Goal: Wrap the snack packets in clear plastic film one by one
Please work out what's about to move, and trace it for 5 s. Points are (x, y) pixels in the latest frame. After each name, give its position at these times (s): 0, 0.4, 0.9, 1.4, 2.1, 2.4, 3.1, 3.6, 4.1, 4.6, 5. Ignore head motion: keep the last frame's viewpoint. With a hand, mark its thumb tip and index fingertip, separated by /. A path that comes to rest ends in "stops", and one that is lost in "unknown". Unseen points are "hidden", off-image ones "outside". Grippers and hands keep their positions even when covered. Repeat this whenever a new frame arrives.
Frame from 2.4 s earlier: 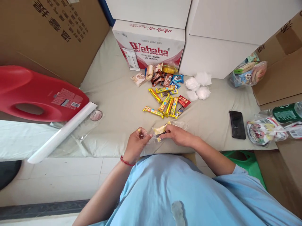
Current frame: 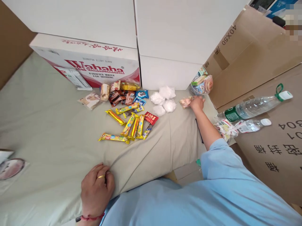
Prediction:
clear plastic film piece: (159, 110) (158, 110) (137, 154) (138, 153) (129, 153) (132, 153) (129, 154) (133, 154) (136, 161) (137, 160) (135, 166)
left hand: (108, 172)/(111, 168) (107, 173)/(111, 169) (137, 161)/(137, 156) (133, 159)/(132, 157) (126, 157)/(127, 157) (129, 158)/(132, 159) (118, 156)/(127, 151) (120, 155)/(122, 156) (121, 167)/(122, 160) (124, 158)/(115, 149) (98, 162)/(97, 166)
right hand: (193, 100)/(192, 98) (163, 114)/(160, 114) (141, 156)/(143, 154) (140, 151)/(143, 150) (144, 150)/(146, 146) (132, 161)/(135, 159) (135, 153)/(137, 153) (153, 147)/(154, 144) (143, 144)/(148, 143) (145, 145)/(150, 144) (161, 142)/(165, 141)

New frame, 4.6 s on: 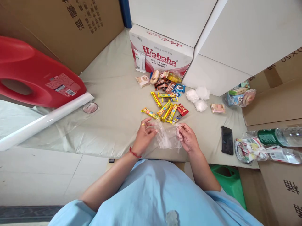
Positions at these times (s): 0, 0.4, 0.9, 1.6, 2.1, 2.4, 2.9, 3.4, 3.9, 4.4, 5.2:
clear plastic film piece: (168, 136) (162, 141) (157, 142) (160, 132) (161, 141) (154, 139) (171, 141) (165, 141) stops
red snack packet: (182, 110) (182, 110) (182, 110) (182, 110) (182, 110) (182, 110) (182, 110) (183, 111) (173, 92) (192, 95) hidden
light blue snack packet: (180, 88) (180, 88) (180, 88) (180, 88) (180, 88) (180, 88) (180, 88) (180, 88) (181, 85) (189, 99) (158, 133)
left hand: (159, 130)/(153, 121) (141, 125)/(137, 128) (140, 123)/(137, 131) (149, 134)/(148, 137) (138, 137)/(134, 137) (116, 117)/(118, 114) (150, 137)/(152, 127) (147, 134)/(150, 124) stops
right hand: (179, 126)/(180, 128) (189, 131)/(190, 133) (150, 153)/(149, 147) (164, 131)/(165, 133) (178, 123)/(179, 127) (175, 119)/(177, 123) (191, 116)/(191, 120) (180, 112)/(182, 111) (174, 96)/(172, 93) (189, 99)/(192, 96) (161, 139)/(158, 136)

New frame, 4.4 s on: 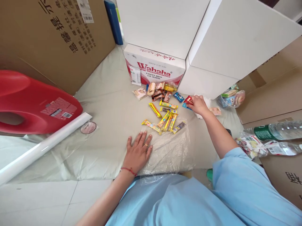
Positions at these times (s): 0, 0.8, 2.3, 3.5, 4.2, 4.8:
clear plastic film piece: (168, 152) (168, 152) (168, 152) (164, 156) (167, 155) (161, 142)
light blue snack packet: (186, 105) (161, 145) (158, 149) (169, 150) (171, 148) (171, 148)
left hand: (151, 146)/(152, 136) (152, 146)/(152, 135) (152, 147)/(153, 136) (146, 146)/(147, 134) (145, 162)/(149, 154) (144, 143)/(138, 132)
right hand: (186, 105)/(189, 102) (165, 150)/(162, 147) (162, 152)/(157, 142) (170, 156)/(165, 143) (188, 162)/(183, 162) (178, 127)/(178, 119)

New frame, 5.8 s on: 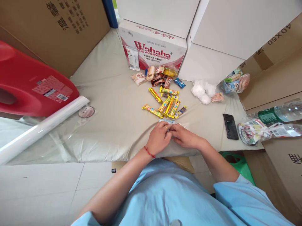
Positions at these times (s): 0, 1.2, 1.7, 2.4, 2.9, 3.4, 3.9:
clear plastic film piece: (167, 122) (176, 119) (212, 105) hidden hidden hidden hidden
light blue snack packet: (167, 122) (178, 118) (214, 101) hidden hidden hidden hidden
clear plastic film piece: (205, 99) (205, 99) (205, 99) (205, 100) (166, 127) (187, 130) (169, 130)
left hand: (168, 132)/(174, 129) (139, 140)/(142, 137) (138, 142)/(142, 137) (137, 143)/(139, 140) (163, 131)/(159, 133) (155, 134)/(158, 136) (165, 133)/(163, 137)
right hand: (173, 138)/(165, 138) (179, 121)/(176, 116) (219, 100)/(218, 100) (208, 104)/(209, 105) (176, 126)/(177, 126) (180, 121)/(179, 118) (169, 120)/(169, 119)

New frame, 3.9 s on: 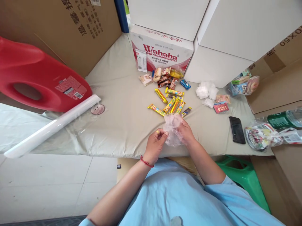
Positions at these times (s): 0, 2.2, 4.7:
clear plastic film piece: (173, 129) (171, 134) (159, 132)
brown snack packets: (164, 82) (164, 82) (176, 85)
right hand: (174, 120)/(174, 119) (194, 118)/(195, 120) (175, 86)/(178, 84)

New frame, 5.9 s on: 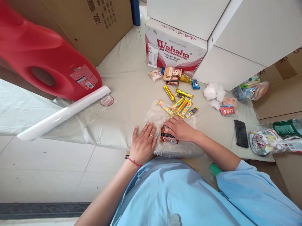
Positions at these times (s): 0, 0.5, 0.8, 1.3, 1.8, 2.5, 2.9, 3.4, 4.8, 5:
clear plastic film piece: (168, 129) (168, 129) (168, 129) (171, 130) (175, 125) (171, 122) (158, 123) (162, 126) (164, 126) hidden
brown snack packets: (168, 135) (168, 136) (174, 126) (170, 128) (170, 128) (171, 128) (165, 124) (166, 128) hidden hidden
left hand: (156, 137)/(158, 125) (156, 137)/(158, 126) (155, 138)/(158, 126) (148, 154)/(155, 142) (149, 122)/(148, 124) (168, 131)/(173, 128) (167, 132)/(171, 129) (150, 120)/(146, 120) (167, 144)/(172, 138) (155, 148)/(163, 142)
right hand: (166, 130)/(164, 126) (170, 142)/(166, 130) (170, 134)/(170, 123) (184, 158)/(183, 145) (190, 128)/(188, 133) (171, 110)/(171, 107) (173, 130)/(170, 131) (171, 135)/(162, 134) (161, 125)/(158, 126) (157, 130)/(159, 126)

